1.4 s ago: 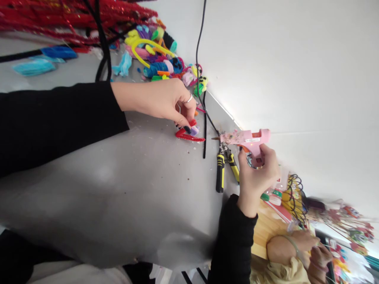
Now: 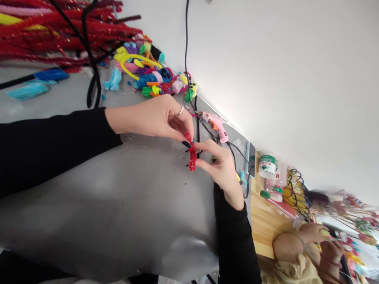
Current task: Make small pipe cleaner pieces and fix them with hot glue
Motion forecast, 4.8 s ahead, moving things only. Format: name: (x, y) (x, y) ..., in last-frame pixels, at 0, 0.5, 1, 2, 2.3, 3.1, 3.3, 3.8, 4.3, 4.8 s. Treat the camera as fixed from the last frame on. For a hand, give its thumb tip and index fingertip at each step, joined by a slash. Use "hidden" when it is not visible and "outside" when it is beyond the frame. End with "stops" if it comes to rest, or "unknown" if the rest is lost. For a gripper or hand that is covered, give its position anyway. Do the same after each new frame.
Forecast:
folded red pipe cleaner piece: (192, 155) (195, 147) (196, 140) (192, 136) (192, 136) (193, 134) (193, 133) stops
left hand: (186, 139)/(190, 142) (187, 148)/(198, 145) (194, 143)/(199, 140) (193, 137)/(198, 138) (196, 136)/(194, 134) (194, 131)/(192, 132) (194, 131)/(192, 131) (194, 134)/(189, 125) (196, 134)/(193, 126) (195, 137)/(192, 130)
right hand: (190, 159)/(189, 150) (195, 152)/(193, 151) (200, 146)/(198, 144) (195, 142)/(192, 140) (196, 141)/(192, 140) (196, 143)/(194, 134) (193, 144)/(194, 132) (200, 140)/(199, 131) (205, 140)/(199, 135) (203, 143)/(197, 135)

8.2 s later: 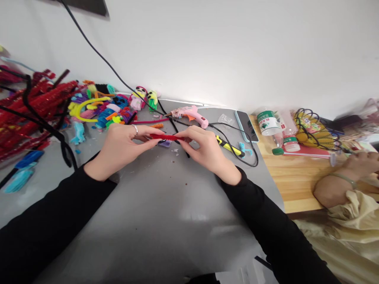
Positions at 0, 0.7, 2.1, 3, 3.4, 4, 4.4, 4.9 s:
left hand: (161, 137)/(164, 137) (160, 135)/(163, 132) (159, 131)/(158, 130) (159, 133)/(155, 140) (159, 132)/(155, 138) (158, 132)/(154, 139) (160, 133)/(159, 131) (158, 134)/(160, 133)

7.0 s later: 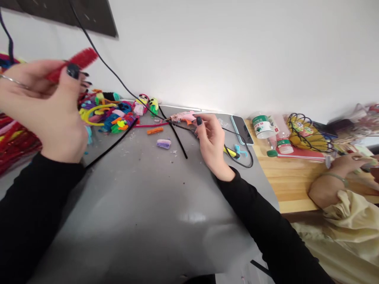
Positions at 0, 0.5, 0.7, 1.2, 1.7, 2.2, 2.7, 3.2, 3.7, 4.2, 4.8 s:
folded red pipe cleaner piece: (72, 65) (184, 160) (171, 165) (20, 132) (168, 221) (159, 200) (154, 185) (156, 185) (158, 186) (146, 182) (161, 180)
yellow and black pliers: (229, 151) (229, 151) (229, 151) (229, 151) (219, 153) (214, 189) (204, 202) (202, 203) (203, 199) (221, 167) (229, 153)
left hand: (104, 97)/(104, 93) (142, 126)/(149, 128) (157, 174)/(160, 174) (92, 155)/(132, 148) (167, 227)/(169, 216) (152, 205)/(163, 185) (159, 191)/(160, 172) (158, 193)/(162, 176) (164, 193)/(165, 178) (151, 179)/(154, 167) (166, 181)/(164, 169)
right hand: (199, 121)/(195, 120) (195, 123)/(194, 135) (211, 131)/(205, 119) (212, 164)/(217, 143) (225, 171)/(226, 157) (203, 221)/(206, 189) (195, 229)/(203, 204) (194, 234)/(199, 206) (199, 227)/(203, 209) (215, 189)/(223, 172) (197, 177)/(196, 160)

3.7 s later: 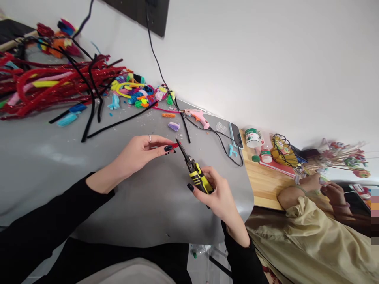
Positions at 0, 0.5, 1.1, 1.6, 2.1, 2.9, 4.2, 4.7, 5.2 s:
folded red pipe cleaner piece: (170, 147) (161, 142) (172, 145) (177, 130) (184, 118) (187, 122) stops
yellow and black pliers: (197, 174) (215, 156) (222, 150) stops
left hand: (176, 149)/(174, 145) (169, 137)/(167, 136) (177, 145)/(175, 139) (180, 132)/(182, 129) (185, 116)/(188, 117) (180, 120)/(185, 122) (185, 121)/(187, 125) stops
right hand: (193, 186)/(197, 177) (208, 166)/(217, 157) (198, 152)/(199, 141) (186, 134)/(182, 133) (194, 123)/(190, 120) (194, 125)/(190, 126) (191, 127)/(187, 127) (191, 127)/(188, 123) (190, 126)/(187, 126)

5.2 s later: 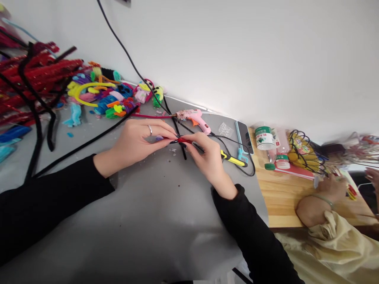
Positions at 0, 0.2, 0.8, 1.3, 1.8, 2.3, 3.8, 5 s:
left hand: (175, 137)/(177, 144) (174, 137)/(177, 145) (172, 136)/(175, 138) (176, 136)/(172, 136) (175, 143)/(177, 139) (174, 138)/(175, 139) (174, 140)/(178, 140) (176, 141)/(182, 137)

